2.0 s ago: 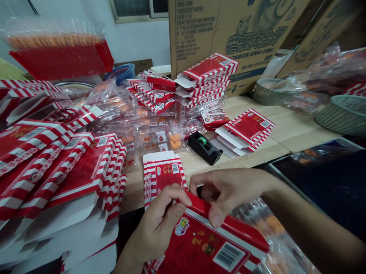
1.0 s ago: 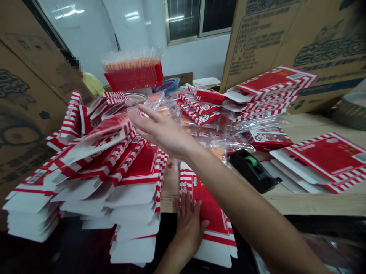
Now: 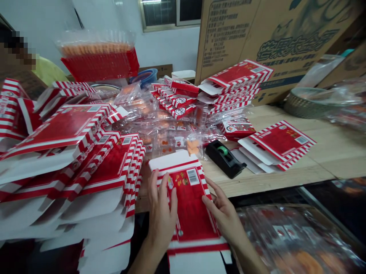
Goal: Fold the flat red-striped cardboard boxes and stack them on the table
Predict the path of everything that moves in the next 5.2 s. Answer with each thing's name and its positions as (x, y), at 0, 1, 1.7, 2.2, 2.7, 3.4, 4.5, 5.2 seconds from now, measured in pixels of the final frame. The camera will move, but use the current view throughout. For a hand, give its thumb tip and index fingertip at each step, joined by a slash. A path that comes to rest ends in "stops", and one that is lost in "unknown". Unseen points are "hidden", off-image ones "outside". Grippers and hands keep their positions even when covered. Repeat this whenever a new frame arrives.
red-striped cardboard box: (189, 209) (193, 240) (197, 230) (199, 230) (196, 231) (191, 228) (206, 259) (206, 263)
left hand: (171, 189)/(171, 174) (184, 184)/(183, 182) (176, 205)/(162, 181) (180, 211)/(171, 191) (181, 212)/(177, 201) (169, 206)/(155, 189) (183, 214)/(190, 211) (180, 217)/(185, 211)
right hand: (204, 193)/(203, 177) (198, 245)/(185, 221) (222, 222)/(204, 211) (223, 221)/(204, 210) (229, 214)/(203, 210) (209, 221)/(204, 209) (214, 205)/(221, 208) (218, 217)/(205, 215)

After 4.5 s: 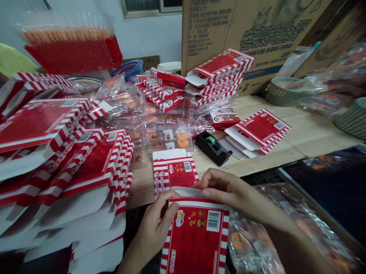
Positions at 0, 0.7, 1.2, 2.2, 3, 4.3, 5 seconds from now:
red-striped cardboard box: (194, 242) (194, 246) (191, 238) (195, 243) (193, 238) outside outside
left hand: (173, 204)/(180, 201) (170, 208)/(175, 201) (165, 204)/(172, 199) (161, 204)/(168, 203) (174, 189)/(182, 191) (177, 206)/(185, 211) (168, 197)/(169, 184)
right hand: (200, 192)/(207, 194) (204, 202)/(192, 202) (215, 191)/(208, 192) (226, 147)/(228, 151) (226, 155)/(224, 156) (211, 219)/(208, 221) (85, 71)/(81, 64)

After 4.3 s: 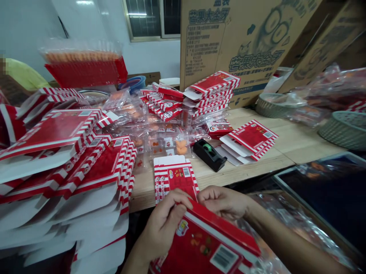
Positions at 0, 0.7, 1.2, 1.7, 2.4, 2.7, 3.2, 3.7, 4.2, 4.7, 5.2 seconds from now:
red-striped cardboard box: (197, 251) (53, 96) (43, 123) stops
red-striped cardboard box: (177, 181) (177, 181) (177, 181) (175, 192) (174, 217) (179, 215) (186, 213) (189, 223) (186, 225) (184, 227) (190, 231)
left hand: (178, 199)/(184, 204) (169, 199)/(169, 187) (175, 208)/(167, 188) (158, 189)/(156, 177) (178, 187)/(174, 201) (178, 186)/(179, 184) (169, 198)/(160, 180) (171, 199)/(170, 186) (165, 202)/(171, 198) (161, 204)/(168, 194) (168, 212)/(164, 189)
right hand: (206, 209)/(205, 216) (110, 92)/(106, 86) (146, 145)/(143, 141) (188, 185)/(190, 171) (179, 224)/(170, 202) (181, 216)/(177, 208) (196, 202)/(203, 190) (214, 189)/(204, 194) (203, 192)/(194, 191) (196, 202)/(177, 192) (186, 197)/(188, 201)

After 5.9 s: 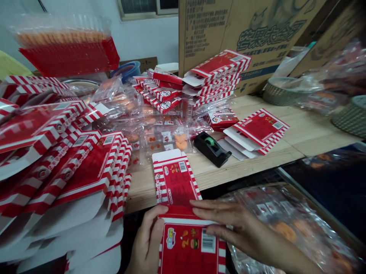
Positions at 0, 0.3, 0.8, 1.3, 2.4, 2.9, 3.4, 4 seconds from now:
red-striped cardboard box: (192, 253) (193, 250) (176, 234) (186, 247) (182, 180) (41, 110) (61, 120) (61, 120)
red-striped cardboard box: (176, 183) (176, 183) (176, 183) (176, 183) (176, 183) (176, 183) (182, 188) (184, 223)
left hand: (157, 217)/(163, 209) (158, 213)/(163, 207) (147, 192)/(145, 187) (181, 196)/(188, 189) (132, 180)/(118, 167) (175, 201)/(167, 182) (169, 186)/(163, 172) (176, 180)/(173, 189)
right hand: (209, 239)/(190, 212) (225, 157)/(218, 156) (228, 155)/(229, 162) (223, 202)/(202, 172) (210, 180)/(198, 148) (71, 91)/(58, 88) unknown

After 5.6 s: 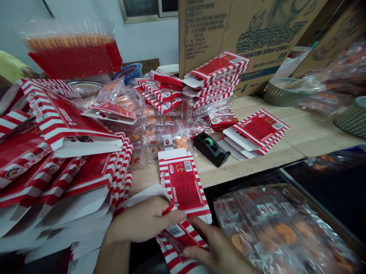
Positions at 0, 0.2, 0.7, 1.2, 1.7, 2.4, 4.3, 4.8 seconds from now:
red-striped cardboard box: (180, 244) (176, 241) (184, 228) (189, 220) (192, 207) (182, 221) (183, 205) (192, 235)
left hand: (182, 210)/(176, 233) (185, 208)/(175, 232) (166, 191)/(165, 201) (162, 187)/(156, 171) (183, 205)/(181, 192) (154, 192)/(142, 173) unknown
right hand: (182, 250)/(178, 232) (183, 250)/(175, 253) (192, 227)/(180, 218) (203, 210)/(191, 199) (201, 201)/(196, 187) (200, 220)/(187, 203) (187, 192)/(184, 190) (183, 201)/(172, 201)

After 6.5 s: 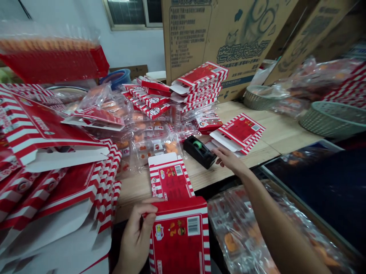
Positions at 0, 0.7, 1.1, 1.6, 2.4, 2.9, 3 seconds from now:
red-striped cardboard box: (180, 244) (175, 241) (191, 252) (194, 229) (116, 105) stops
red-striped cardboard box: (172, 181) (172, 181) (172, 181) (172, 181) (176, 200) (181, 226) (177, 227)
left hand: (152, 211)/(155, 212) (151, 199)/(151, 196) (175, 211)/(179, 209) (147, 195)/(149, 197) (167, 186)/(168, 178) (174, 179)/(170, 184) (172, 179)/(168, 180)
right hand: (212, 149)/(211, 153) (213, 164)/(210, 165) (200, 215)/(168, 184) (191, 189)/(174, 183) (168, 165)/(167, 165) (193, 213)/(191, 201) (189, 212)/(186, 201)

